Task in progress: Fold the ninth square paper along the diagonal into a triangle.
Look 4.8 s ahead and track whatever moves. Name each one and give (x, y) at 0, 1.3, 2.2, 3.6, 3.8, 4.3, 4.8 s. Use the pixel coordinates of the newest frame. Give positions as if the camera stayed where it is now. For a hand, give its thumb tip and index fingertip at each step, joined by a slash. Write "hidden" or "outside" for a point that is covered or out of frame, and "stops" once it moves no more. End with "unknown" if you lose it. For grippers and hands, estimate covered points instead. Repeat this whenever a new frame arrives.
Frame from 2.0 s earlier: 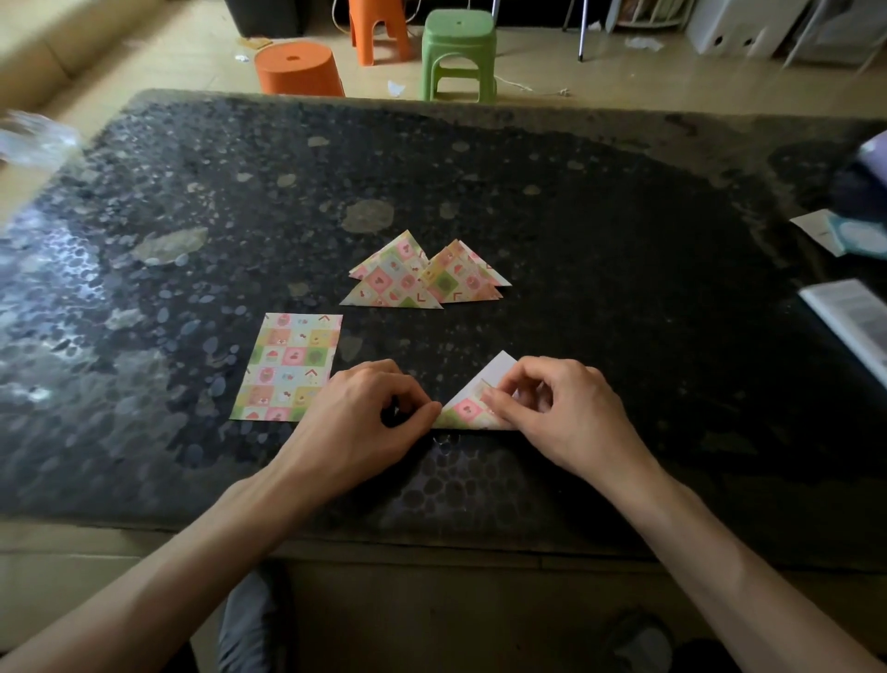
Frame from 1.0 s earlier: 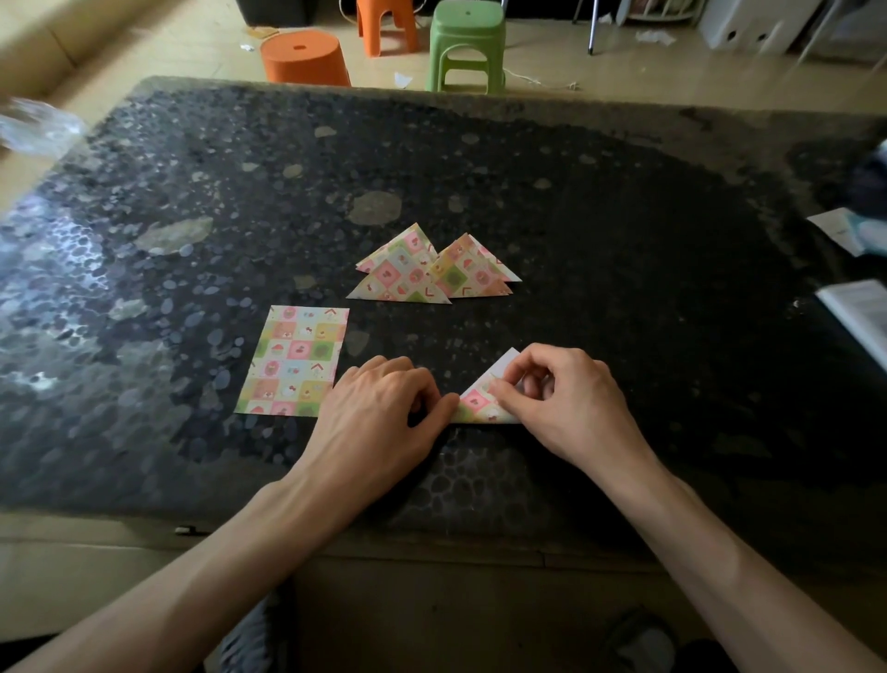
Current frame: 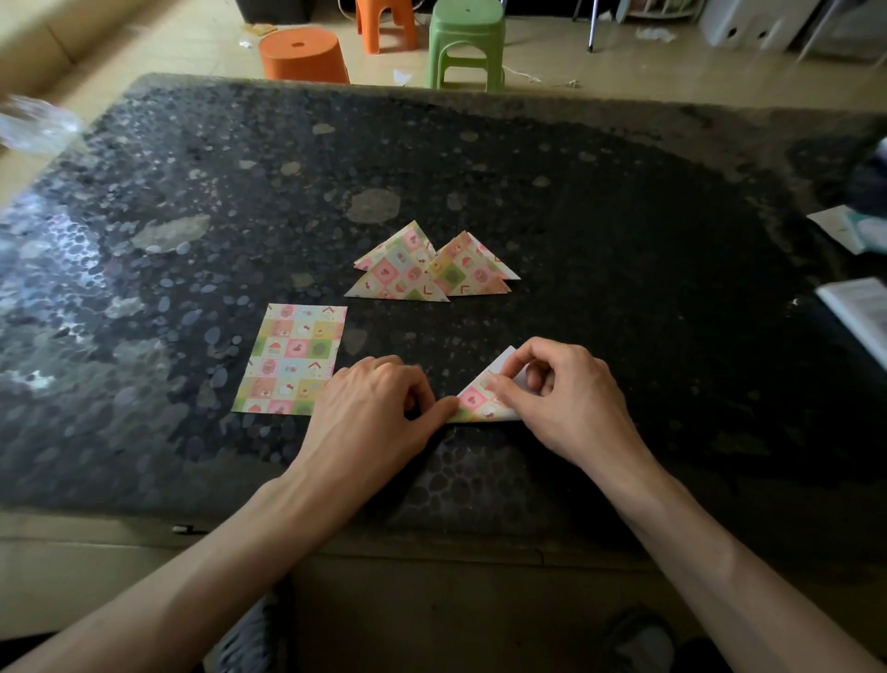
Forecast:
left hand: (461, 400)/(426, 413) (444, 411)/(426, 413) (432, 417)/(458, 409) (456, 415)/(476, 388) (457, 417)/(475, 388) (456, 418)/(476, 389) (464, 417)/(477, 390)
right hand: (489, 377)/(508, 379) (490, 378)/(505, 377) (489, 379)/(506, 376) (480, 378)/(501, 373) (451, 407)/(492, 365) (446, 415)/(492, 363) (453, 411)/(495, 367)

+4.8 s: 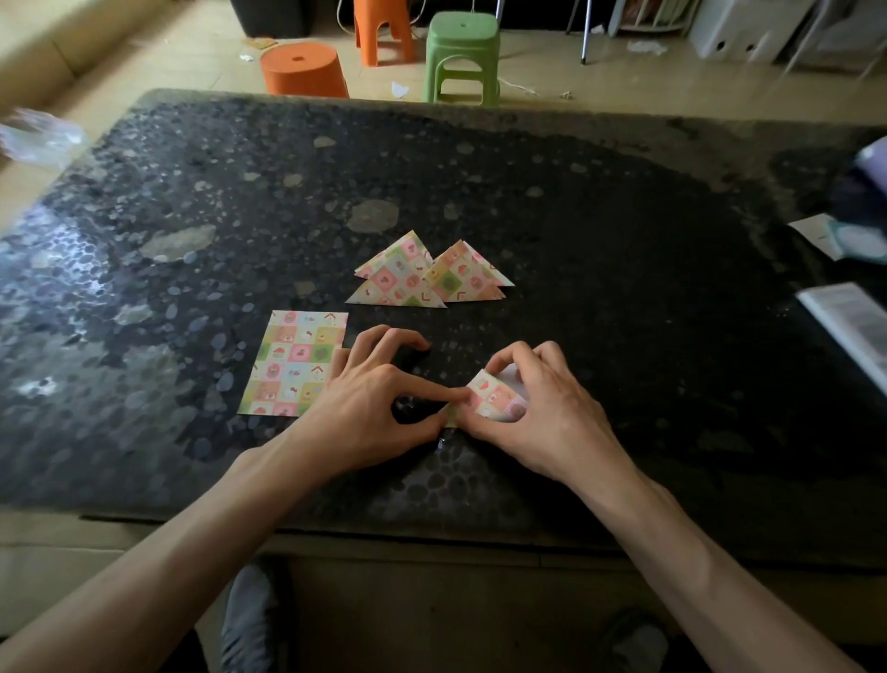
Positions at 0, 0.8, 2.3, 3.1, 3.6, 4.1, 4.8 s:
left hand: (461, 417)/(473, 392) (474, 406)/(466, 393) (471, 412)/(468, 392) (478, 410)/(465, 393) (463, 415)/(467, 388) (432, 421)/(471, 382) (471, 422)/(483, 390)
right hand: (450, 412)/(490, 369) (486, 416)/(511, 375) (534, 422)/(529, 387) (481, 411)/(520, 370) (485, 415)/(518, 371) (545, 417)/(530, 369) (528, 390)/(542, 354)

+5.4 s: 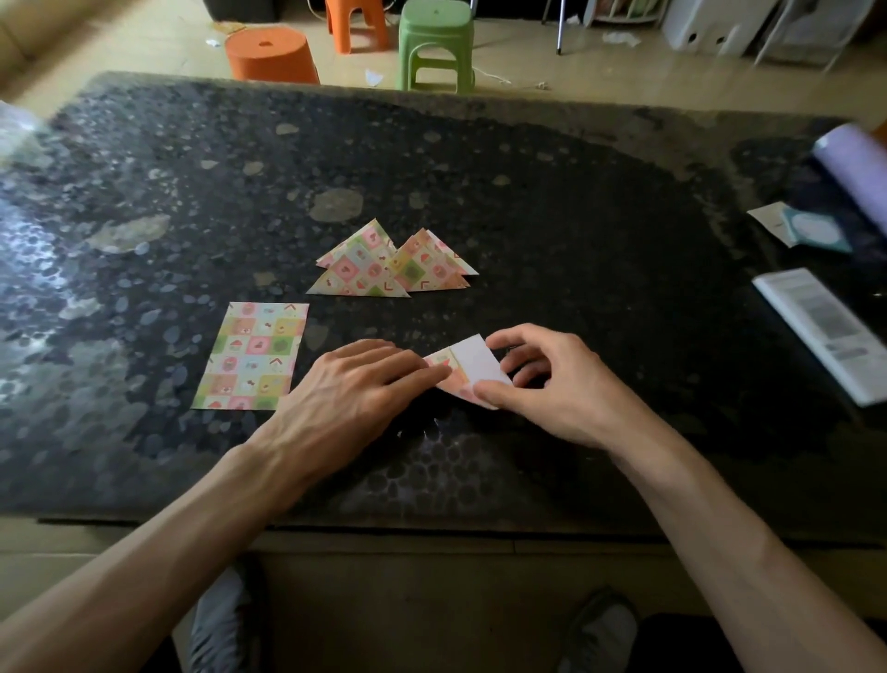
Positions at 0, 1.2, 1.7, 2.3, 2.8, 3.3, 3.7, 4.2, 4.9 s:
pastel patterned origami paper: (468, 369) (426, 373) (425, 371) (424, 371) (424, 377) stops
left hand: (413, 394)/(441, 364) (409, 410)/(417, 401) (429, 414)/(411, 409) (427, 414)/(414, 406) (403, 407)/(416, 375) (427, 411)/(427, 389) (431, 412)/(426, 394) (423, 409)/(428, 395) (430, 414)/(426, 349)
right hand: (468, 386)/(483, 337) (435, 414)/(434, 410) (431, 404)/(440, 402) (432, 398)/(441, 397) (432, 394)/(440, 388) (434, 393)/(441, 386) (428, 397)/(439, 388) (422, 407)/(435, 389) (422, 408)/(438, 377)

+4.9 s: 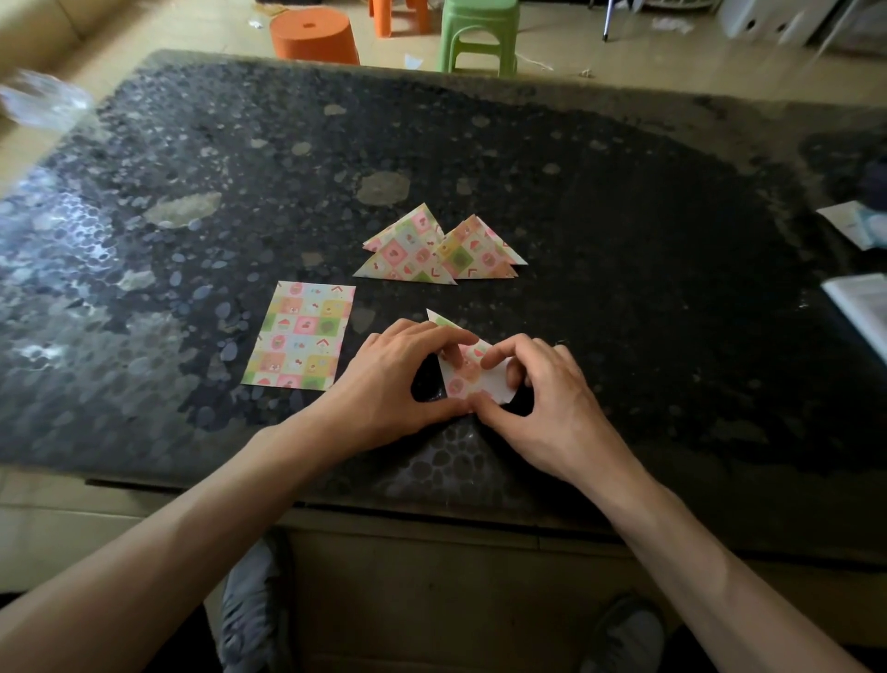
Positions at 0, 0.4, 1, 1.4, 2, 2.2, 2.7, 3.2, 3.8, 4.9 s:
left hand: (477, 404)/(473, 338) (476, 405)/(474, 339) (468, 404)/(473, 336) (465, 406)/(471, 332) (462, 409)/(473, 332) (456, 410)/(472, 331) (487, 392)/(460, 314) (476, 392)/(475, 298) (427, 352)/(444, 272) (450, 405)/(457, 393)
right hand: (469, 398)/(486, 367) (471, 399)/(484, 363) (493, 400)/(488, 370) (488, 398)/(490, 365) (486, 398)/(492, 355) (499, 400)/(493, 356) (509, 369)/(511, 332) (503, 376)/(506, 334) (496, 387)/(498, 343) (491, 411)/(490, 403)

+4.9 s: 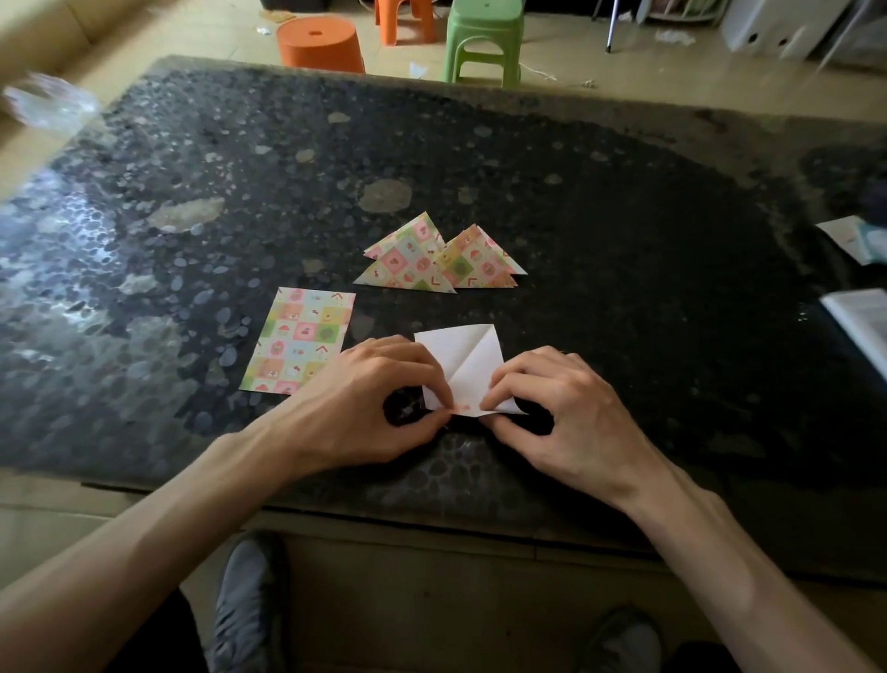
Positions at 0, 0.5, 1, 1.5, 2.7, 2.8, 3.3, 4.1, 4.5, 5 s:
left hand: (447, 415)/(455, 403) (447, 410)/(442, 407) (453, 393)/(438, 399) (455, 392)/(431, 398) (445, 386)/(452, 382) (445, 388)/(452, 384) (448, 392)/(452, 383) (449, 394)/(450, 381) (437, 397)/(452, 378) (453, 396)/(447, 381)
right hand: (489, 422)/(488, 413) (483, 413)/(486, 408) (465, 381)/(466, 385) (490, 368)/(501, 379) (484, 370)/(500, 376) (484, 372)/(499, 371) (458, 388)/(494, 386) (451, 401)/(491, 384) stops

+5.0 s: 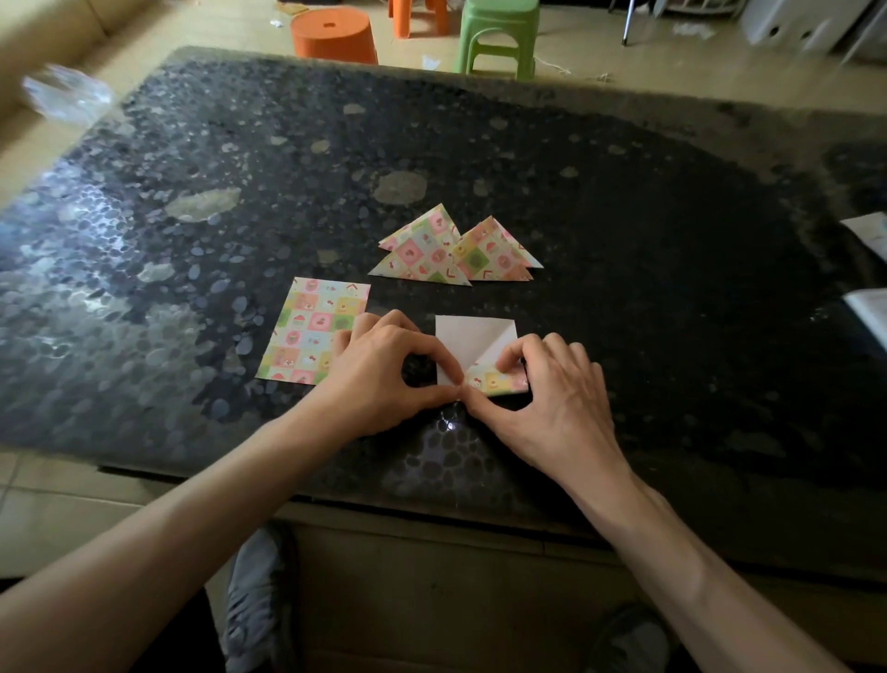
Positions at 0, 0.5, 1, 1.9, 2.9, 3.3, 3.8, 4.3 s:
pastel patterned origami paper: (478, 357) (475, 357) (479, 356) (478, 357) (481, 358) (478, 359) (487, 359) (517, 363)
left hand: (468, 388)/(462, 373) (466, 389)/(464, 372) (467, 386)/(473, 372) (500, 388)/(463, 378) (481, 387)/(462, 374) (471, 389)/(431, 364) (461, 381)/(450, 366) (497, 398)/(486, 354)
right hand: (459, 390)/(504, 372) (462, 392)/(504, 370) (471, 392)/(509, 359) (497, 392)/(517, 351) (514, 387)/(532, 349) (494, 390)/(527, 342) (511, 379)/(530, 314) (521, 358)/(528, 355)

